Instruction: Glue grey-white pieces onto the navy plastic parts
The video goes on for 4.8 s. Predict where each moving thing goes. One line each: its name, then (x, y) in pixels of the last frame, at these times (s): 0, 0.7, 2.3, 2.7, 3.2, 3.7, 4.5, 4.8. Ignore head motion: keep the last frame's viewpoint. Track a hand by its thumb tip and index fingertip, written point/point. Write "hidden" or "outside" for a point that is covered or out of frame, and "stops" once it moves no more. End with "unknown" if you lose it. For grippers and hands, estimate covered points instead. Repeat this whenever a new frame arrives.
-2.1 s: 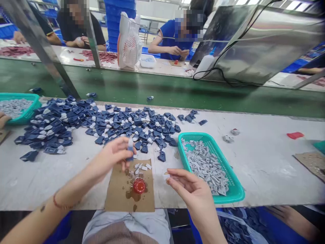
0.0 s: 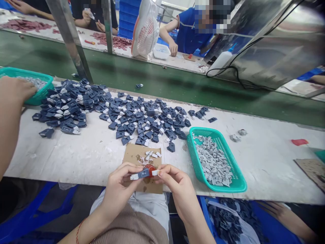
navy plastic part with white tip: (141, 174) (142, 177) (159, 169) (151, 120) (116, 84) (102, 81) stops
small grey-white piece: (155, 173) (147, 175) hidden hidden hidden hidden hidden hidden
navy plastic part with white tip: (139, 86) (139, 86) (139, 86) (139, 86) hidden hidden (169, 137) (165, 164)
small grey-white piece: hidden hidden hidden hidden hidden hidden (214, 151) (177, 167)
left hand: (142, 176)/(143, 173) (144, 178)/(145, 175) (159, 167)/(174, 165) (158, 115)/(158, 114) (126, 78)/(123, 75) unknown
right hand: (157, 168)/(159, 178) (148, 173)/(151, 180) (176, 159)/(150, 150) (199, 146)/(161, 136) unknown

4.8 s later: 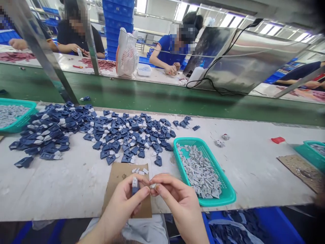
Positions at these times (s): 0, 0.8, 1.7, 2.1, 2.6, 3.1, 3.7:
navy plastic part with white tip: (135, 186) (113, 209) (116, 199) (119, 197) (117, 200) (116, 201) (120, 205)
small grey-white piece: (153, 186) (140, 200) (139, 190) (137, 193) (130, 197) (128, 197) (131, 201)
left hand: (151, 185)/(149, 187) (129, 204)/(133, 194) (121, 202)/(121, 197) (125, 199)/(125, 195) (125, 200)/(125, 197) (123, 202)/(124, 199) (131, 202)/(130, 201)
right hand: (156, 183)/(153, 181) (139, 197)/(142, 203) (139, 185)/(144, 196) (139, 188)/(142, 198) (131, 192)/(135, 200) (128, 193)/(133, 198) (130, 187)/(119, 184)

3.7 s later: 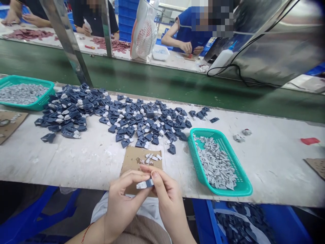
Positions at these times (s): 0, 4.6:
left hand: (150, 183)/(150, 182) (139, 137)/(140, 137)
right hand: (152, 169)/(139, 166) (185, 181)/(177, 178)

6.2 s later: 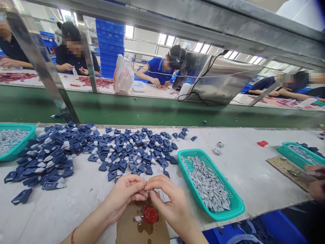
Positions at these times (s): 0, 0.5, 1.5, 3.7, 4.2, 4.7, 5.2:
navy plastic part with white tip: (205, 123) (205, 123) (205, 123) (177, 126) (140, 200) (129, 211) (130, 210)
small grey-white piece: hidden hidden hidden hidden (161, 208) (152, 211) (152, 212)
left hand: (147, 177)/(145, 182) (125, 227)/(130, 232) (126, 210)/(131, 210) (175, 130)/(173, 127) (130, 201)/(128, 195) (129, 212)/(130, 209) (132, 212)/(134, 207)
right hand: (151, 184)/(145, 188) (172, 212)/(167, 212) (198, 179)/(196, 181) (177, 194)/(177, 199) (162, 204)/(162, 209) (152, 207)/(155, 213) (152, 206)/(156, 215)

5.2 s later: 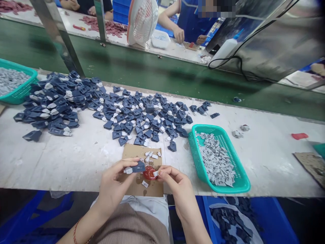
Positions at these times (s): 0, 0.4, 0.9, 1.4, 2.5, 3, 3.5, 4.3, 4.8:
navy plastic part with white tip: (136, 167) (143, 171) (143, 174) (142, 175) (151, 182) (154, 184) (156, 173) (135, 85) (123, 81)
small grey-white piece: (156, 174) (160, 174) (151, 172) (147, 173) (158, 182) hidden hidden hidden hidden
left hand: (136, 169)/(138, 166) (144, 173)/(147, 168) (144, 175)/(147, 168) (141, 177)/(146, 171) (151, 185)/(156, 176) (155, 188)/(163, 191) (163, 184)/(171, 183) (145, 82)/(144, 80) (161, 77)/(158, 73)
right hand: (157, 169)/(159, 177) (163, 169)/(163, 177) (154, 167)/(156, 175) (149, 170)/(152, 177) (169, 171)/(147, 160) (171, 180)/(146, 166) (171, 177)/(154, 157) (211, 147)/(207, 150) (228, 146)/(219, 146)

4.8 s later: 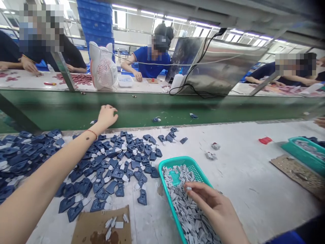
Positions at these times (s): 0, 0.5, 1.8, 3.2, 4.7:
navy plastic part with white tip: (92, 122) (81, 120) stops
navy plastic part with white tip: (157, 119) (156, 120) outside outside outside
small grey-white piece: (188, 188) hidden outside outside hidden
left hand: (120, 116)/(118, 112) (159, 120)/(157, 117) outside outside outside

